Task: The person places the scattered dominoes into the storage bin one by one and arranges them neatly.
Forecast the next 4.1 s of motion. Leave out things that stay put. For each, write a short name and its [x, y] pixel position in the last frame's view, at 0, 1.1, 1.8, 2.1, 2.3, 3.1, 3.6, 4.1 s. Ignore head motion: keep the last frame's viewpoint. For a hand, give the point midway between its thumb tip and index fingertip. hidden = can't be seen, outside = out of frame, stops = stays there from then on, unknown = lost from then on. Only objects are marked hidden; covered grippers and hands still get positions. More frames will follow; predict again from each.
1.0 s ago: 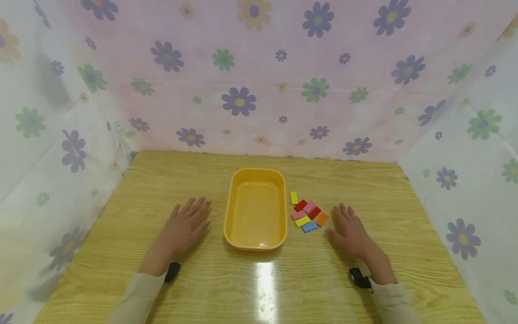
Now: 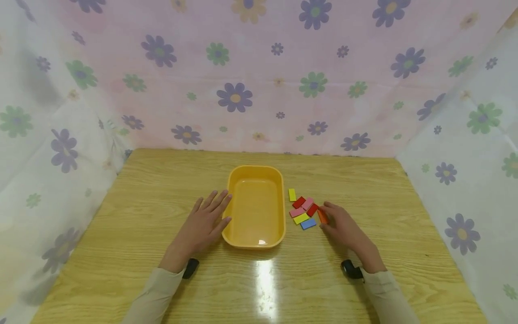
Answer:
orange domino: [322, 217] [326, 215] [326, 216] [327, 216] [328, 214] [318, 209] [310, 207] [298, 206]
right hand: [315, 216] [323, 217] [324, 218] [325, 217] [326, 216] [318, 207] [311, 205] [298, 203]

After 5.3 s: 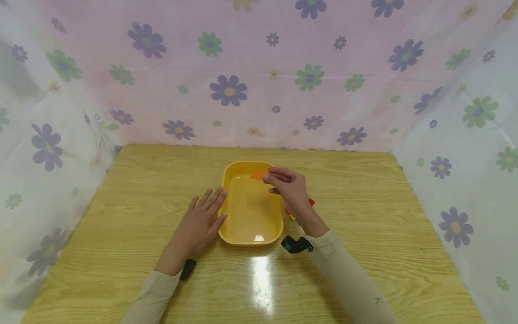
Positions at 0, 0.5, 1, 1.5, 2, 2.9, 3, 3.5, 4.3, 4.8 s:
orange domino: [259, 176] [246, 169] [242, 177] [242, 182] stops
right hand: [262, 173] [248, 166] [239, 173] [241, 180] [243, 179] [244, 182] [244, 181] [249, 163] [298, 173] [303, 203]

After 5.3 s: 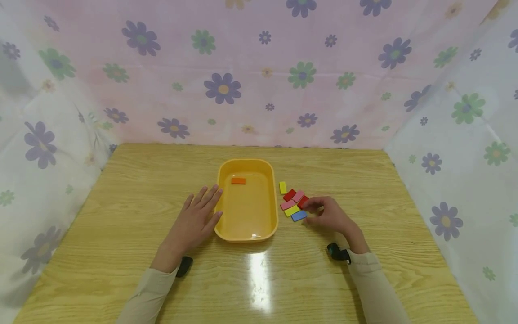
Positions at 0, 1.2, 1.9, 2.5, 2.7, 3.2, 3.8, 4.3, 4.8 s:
blue domino: [299, 216] [299, 217] [303, 217] [301, 216] [298, 219] [296, 219] [289, 209] [273, 196] [256, 190]
right hand: [297, 215] [296, 221] [299, 220] [297, 217] [295, 219] [295, 217] [291, 206] [276, 194] [257, 187]

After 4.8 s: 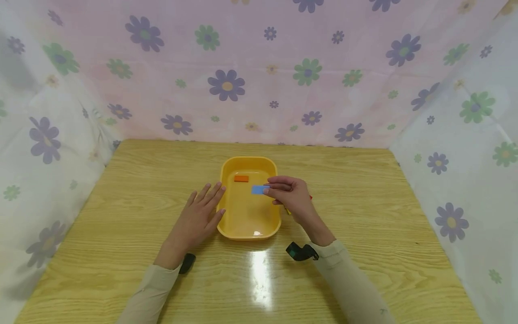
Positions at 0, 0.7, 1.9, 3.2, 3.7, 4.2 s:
blue domino: [261, 190] [244, 175] [242, 187] stops
right hand: [261, 186] [244, 171] [240, 185] [240, 180] [243, 177] [250, 158]

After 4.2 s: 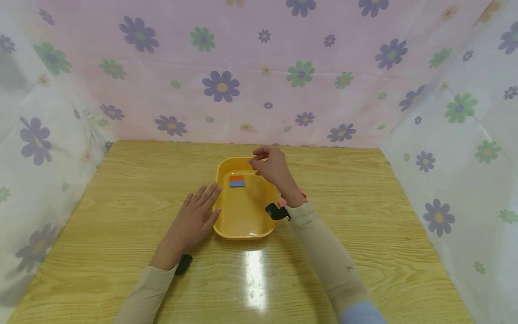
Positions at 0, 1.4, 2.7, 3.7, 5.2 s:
red domino: hidden [300, 201] [305, 205] [306, 207] [292, 214]
right hand: [246, 158] [293, 193] [298, 207] [299, 209] [289, 213]

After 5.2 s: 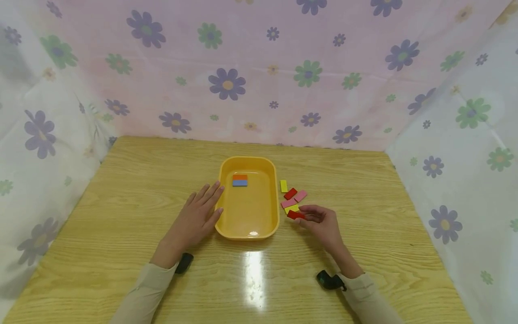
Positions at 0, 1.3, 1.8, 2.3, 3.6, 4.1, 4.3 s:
red domino: [295, 215] [272, 209] [257, 203] [246, 190] [240, 191] stops
right hand: [292, 214] [273, 208] [259, 200] [249, 187] [236, 185] stops

